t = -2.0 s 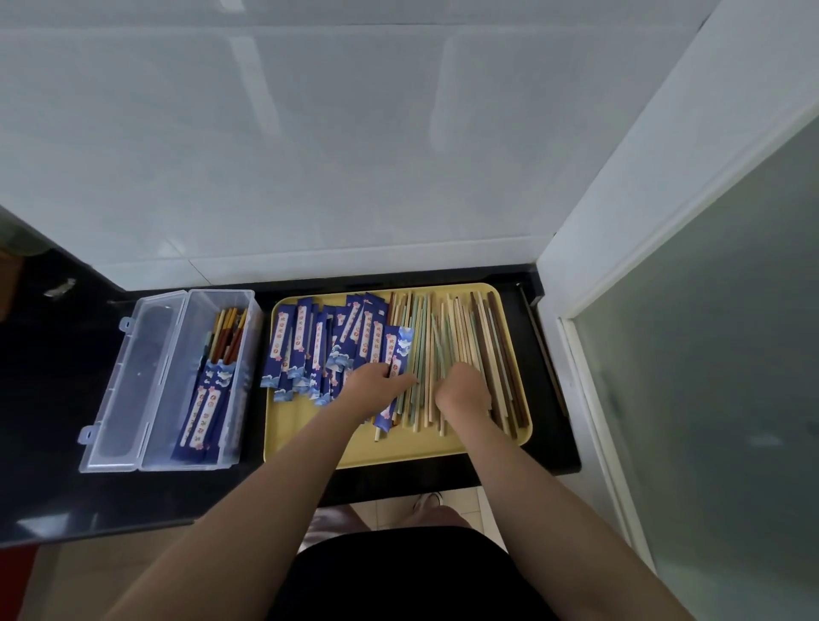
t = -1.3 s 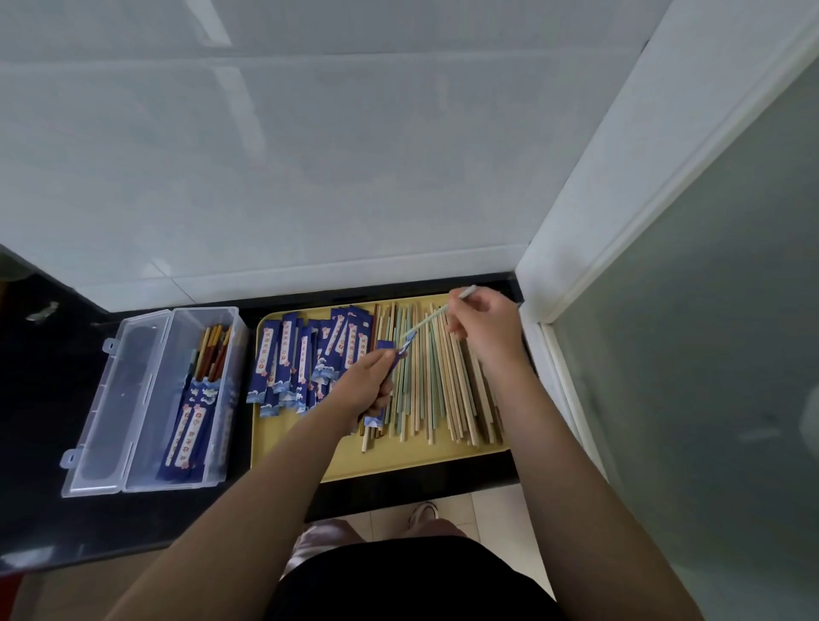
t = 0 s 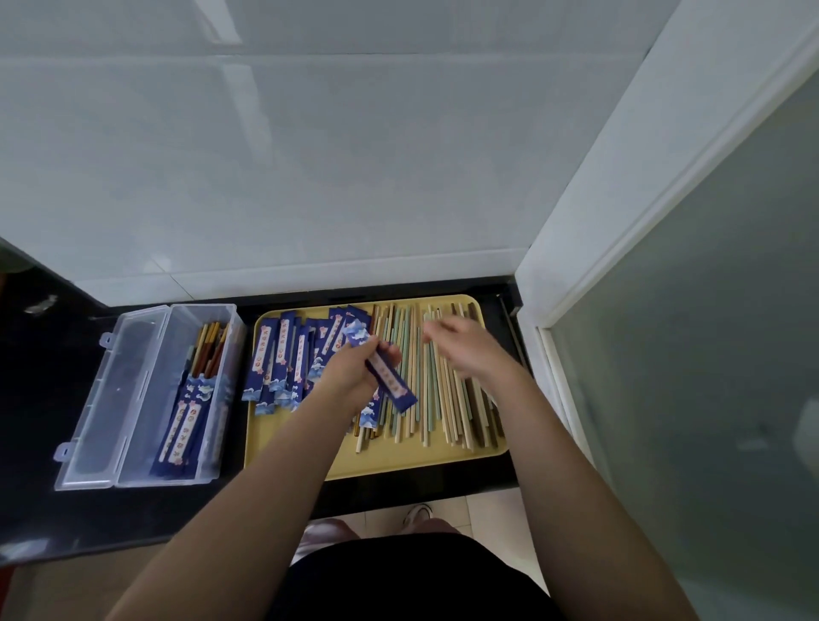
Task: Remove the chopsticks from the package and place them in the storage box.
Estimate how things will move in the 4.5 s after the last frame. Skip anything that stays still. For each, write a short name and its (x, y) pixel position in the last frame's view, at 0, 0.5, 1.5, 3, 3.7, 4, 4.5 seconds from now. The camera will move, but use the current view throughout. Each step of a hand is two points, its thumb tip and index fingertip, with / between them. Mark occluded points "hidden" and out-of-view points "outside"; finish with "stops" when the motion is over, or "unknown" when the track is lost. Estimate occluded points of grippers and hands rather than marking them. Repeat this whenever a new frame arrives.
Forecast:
blue paper chopstick sleeve: (383, 370) (409, 332) (387, 338) (381, 406) (369, 418) (374, 419) (374, 412)
pale green chopstick: (450, 346) (466, 336) (449, 393) (433, 331) (372, 391) (374, 395) (377, 388)
left hand: (380, 339)/(383, 343) (385, 338)/(387, 343) (378, 323)/(380, 313) (396, 364)/(412, 383) (375, 378)/(384, 384) (375, 382)/(381, 382) (377, 372)/(391, 372)
right hand: (424, 321)/(422, 339) (445, 308)/(444, 331) (403, 354)/(407, 361) (445, 297)/(446, 289) (428, 401)/(427, 402) (426, 400)/(426, 403) (421, 379)/(424, 362)

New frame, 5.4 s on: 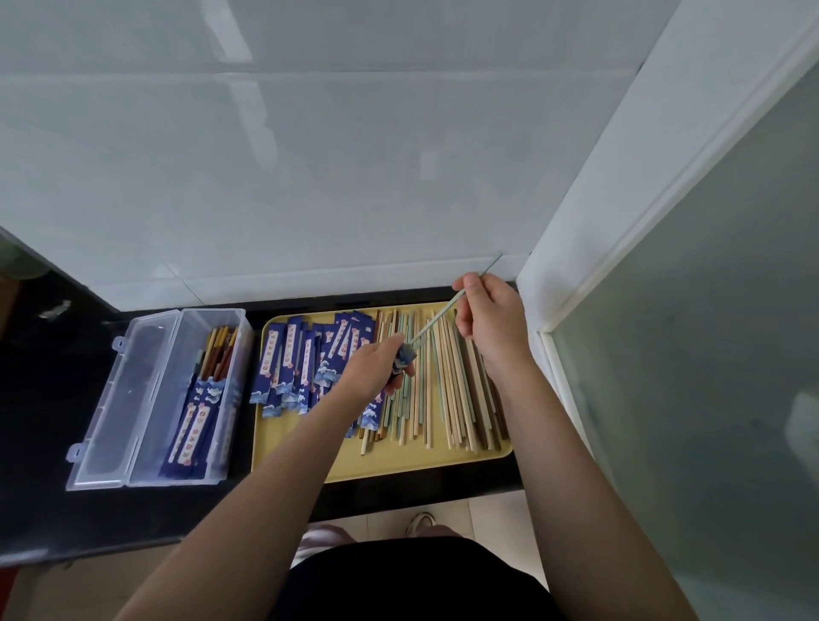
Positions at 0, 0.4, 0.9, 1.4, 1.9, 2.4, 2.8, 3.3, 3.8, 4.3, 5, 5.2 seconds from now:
blue paper chopstick sleeve: (388, 379) (376, 382) (253, 360) (214, 409) stops
blue paper chopstick sleeve: hidden hidden (370, 357) (365, 360) (375, 351) (394, 394) (397, 398) (401, 387) (390, 400) (408, 401) (392, 415) (394, 430)
pale green chopstick: (398, 361) (389, 357) (261, 331) (240, 359) (220, 386) (220, 386) hidden hidden hidden hidden hidden hidden
pale green chopstick: (456, 300) (392, 357) (265, 332) (243, 360) (223, 386) (223, 386) hidden hidden hidden hidden hidden hidden
light bamboo chopstick: hidden hidden hidden hidden hidden (459, 378) (455, 372) (466, 348) (490, 305) (456, 338) (407, 378) (404, 391)
left hand: (401, 340)/(412, 366) (395, 322)/(411, 348) (264, 328)/(270, 335) (226, 354)/(217, 339) (368, 366)/(379, 334) (410, 378)/(398, 390) (413, 379)/(399, 384) (420, 381)/(420, 363) (394, 383)/(417, 394) (423, 366)/(437, 388) (412, 374)/(416, 378) (408, 392)/(410, 395)
right hand: (471, 278)/(452, 291) (426, 293)/(431, 264) (370, 358)/(369, 373) (355, 388)/(369, 374) (367, 352)/(370, 354) (465, 387)/(463, 390) (451, 392)/(451, 390) (472, 337)/(457, 331) (502, 290)/(482, 302) (455, 323)/(459, 314) (468, 391)/(467, 397) (455, 405)/(459, 410)

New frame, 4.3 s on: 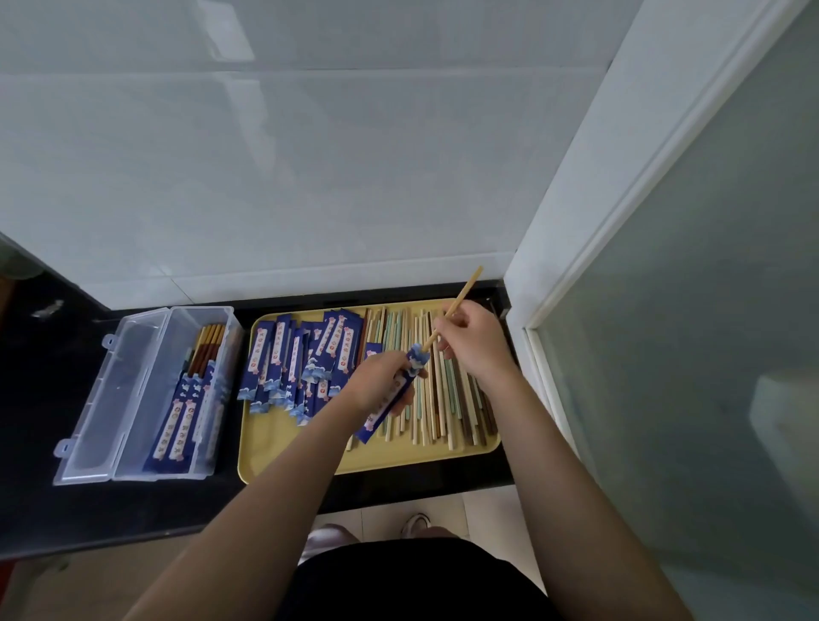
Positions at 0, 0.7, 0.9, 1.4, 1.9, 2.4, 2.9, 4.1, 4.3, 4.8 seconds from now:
blue paper chopstick sleeve: (392, 396) (377, 410) (380, 426) (375, 429) (373, 410) (371, 403) (384, 407) (198, 409) (195, 424) (195, 424)
blue paper chopstick sleeve: (372, 353) (372, 353) (372, 353) (372, 353) (372, 353) (372, 353) (372, 353) (363, 368) (360, 357) (345, 345)
light bamboo chopstick: (438, 332) (390, 374) (389, 386) (384, 388) (384, 362) (390, 368) (404, 369) (194, 378) (197, 380) (202, 385)
light bamboo chopstick: hidden (444, 373) (437, 376) (435, 375) (448, 306) (458, 316) (420, 352) (200, 378) (202, 380) (206, 385)
left hand: (405, 360)/(420, 382) (396, 369)/(401, 373) (393, 387)/(395, 390) (386, 391)/(391, 393) (383, 366)/(391, 365) (380, 381)/(392, 386) (405, 359)/(418, 369) (216, 367)/(213, 357) (232, 350)/(231, 337) (350, 344)/(352, 349)
right hand: (437, 318)/(442, 309) (453, 386)/(452, 393) (441, 401)/(445, 406) (439, 405)/(443, 409) (474, 304)/(474, 305) (502, 270)/(488, 284) (450, 302)/(449, 287) (361, 380)/(373, 377) (360, 367)/(365, 368) (351, 371)/(358, 374)

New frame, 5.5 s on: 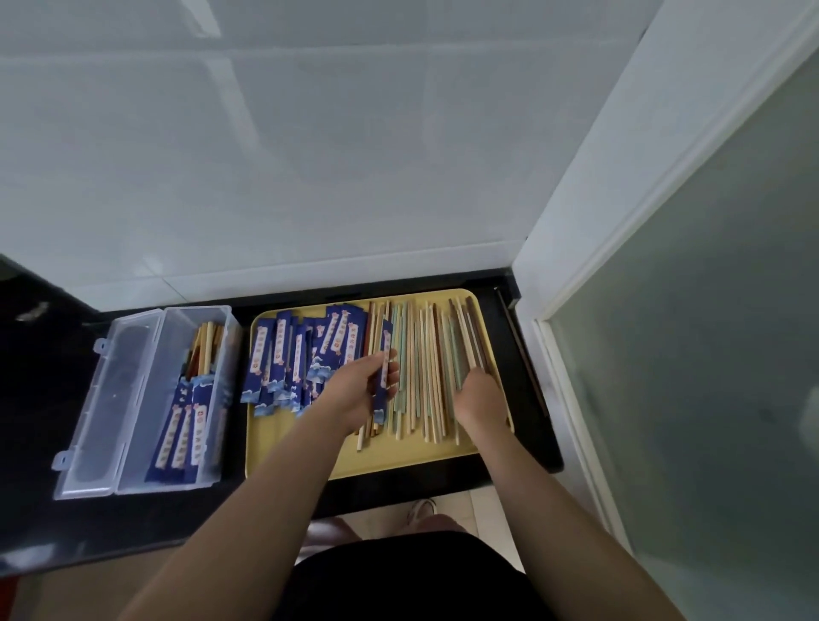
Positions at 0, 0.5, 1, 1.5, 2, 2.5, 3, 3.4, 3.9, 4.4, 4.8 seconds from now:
blue paper chopstick sleeve: (383, 371) (392, 375) (394, 358) (407, 339) (382, 378) (377, 382) (389, 379) (376, 397) (380, 400) stops
pale green chopstick: (459, 359) (459, 361) (460, 349) (460, 346) (458, 332) (457, 322) (400, 356) (383, 371) stops
left hand: (383, 357)/(397, 360) (400, 360)/(402, 368) (380, 351)/(386, 356) (376, 345)/(339, 321) (408, 374)/(392, 377) (399, 376)/(393, 380) (415, 371)/(405, 371) (393, 369)/(394, 381) (396, 373)/(399, 383) stops
right hand: (463, 387)/(464, 386) (462, 386)/(460, 392) (450, 344)/(441, 335) (450, 323)/(446, 335) (442, 320)/(443, 315) (489, 286)/(466, 303) (423, 340)/(424, 364) (449, 392)/(447, 388) (452, 382)/(455, 376) (458, 381)/(459, 381) (451, 388)/(454, 386)

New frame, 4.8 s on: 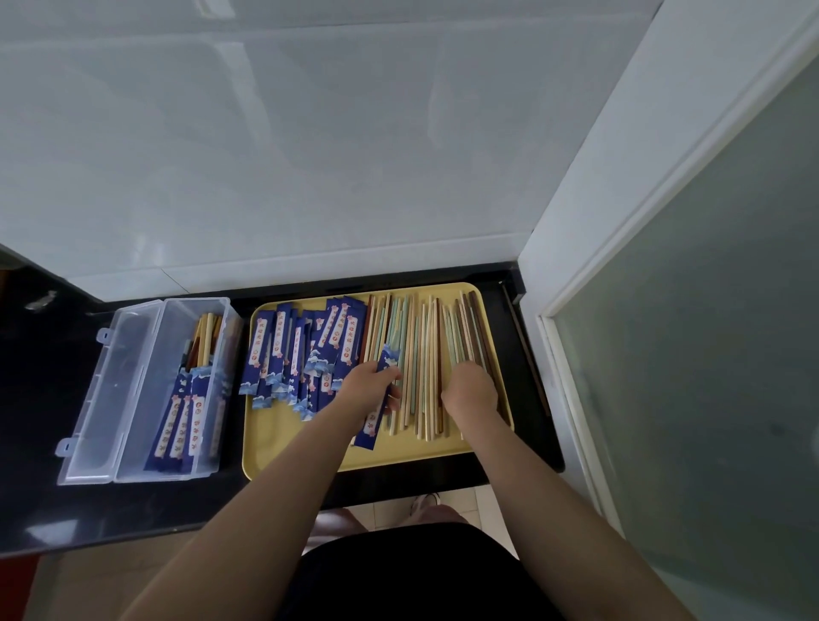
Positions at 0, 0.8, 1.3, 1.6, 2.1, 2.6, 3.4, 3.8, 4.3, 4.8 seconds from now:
blue paper chopstick sleeve: (377, 398) (370, 403) (376, 397) (372, 388) (212, 362) (192, 396) (196, 422) stops
blue paper chopstick sleeve: (356, 339) (356, 339) (356, 339) (356, 339) (356, 339) (361, 344) (357, 374) (369, 396) (366, 398) (362, 388)
pale green chopstick: (385, 368) (383, 372) (389, 371) (379, 360) (207, 326) (202, 354) (195, 396) hidden hidden hidden
pale green chopstick: (456, 356) (460, 311) (431, 322) (384, 357) (215, 325) (209, 353) (199, 396) hidden hidden hidden
light bamboo chopstick: hidden hidden hidden hidden hidden hidden (432, 365) (434, 365) (429, 348) (462, 299)
left hand: (395, 369)/(398, 379) (408, 372)/(397, 380) (416, 377)/(404, 379) (410, 344)/(399, 358) (219, 311)/(225, 320) (205, 338)/(194, 320) (377, 364)/(360, 377) (390, 381)/(375, 388) (389, 380)/(382, 377) (387, 385)/(376, 389)
right hand: (450, 385)/(453, 383) (499, 268)/(479, 276) (463, 274)/(456, 282) (403, 304)/(401, 290) (354, 336)/(352, 347) (348, 361)/(358, 357) (434, 369)/(435, 374) (432, 392)/(435, 394) (433, 337)/(420, 332) (487, 272)/(466, 281)

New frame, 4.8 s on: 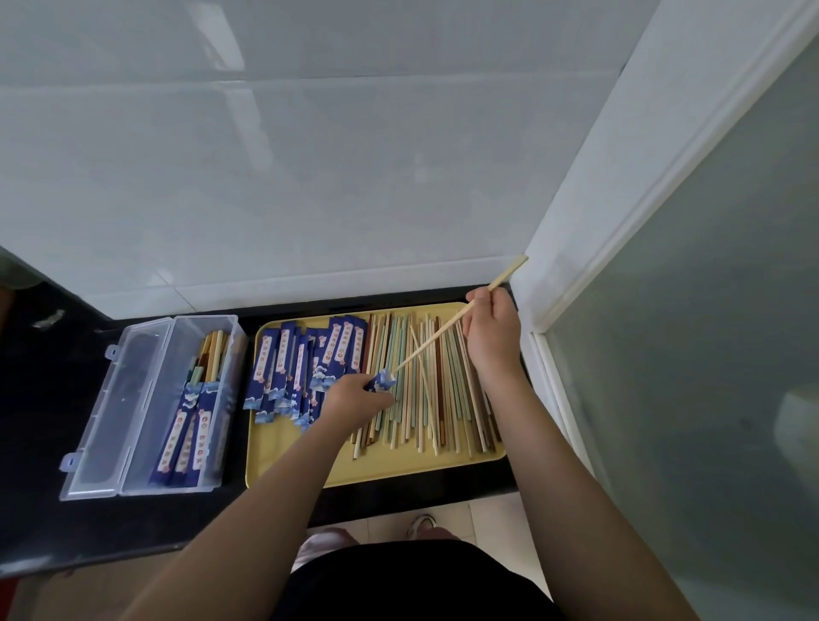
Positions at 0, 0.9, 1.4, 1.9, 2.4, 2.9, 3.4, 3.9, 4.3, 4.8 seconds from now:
blue paper chopstick sleeve: (365, 401) (371, 398) (355, 429) (360, 445) (366, 451) (368, 457) (367, 458) (368, 436) (364, 423) (366, 414)
light bamboo chopstick: (461, 314) (453, 321) (370, 385) (369, 396) (376, 405) (378, 409) (378, 408) (382, 385) (380, 374) (388, 375)
light bamboo chopstick: hidden hidden hidden (422, 384) (422, 384) (422, 384) (422, 391) (452, 343) (448, 330) (432, 325)
left hand: (389, 398)/(378, 402) (396, 393)/(386, 396) (383, 377)/(380, 395) (374, 399)/(375, 414) (382, 402)/(386, 421) (386, 403)/(388, 423) (386, 404)/(390, 422) (389, 388)/(396, 388) (376, 366)/(388, 384) (387, 366)/(391, 386)
right hand: (484, 289)/(464, 297) (477, 295)/(458, 306) (429, 402)/(430, 403) (421, 423)/(425, 425) (420, 432)/(422, 436) (415, 431)/(420, 430) (412, 432)/(415, 433) (467, 347)/(466, 355) (495, 269)/(481, 279) (470, 270)/(463, 282)

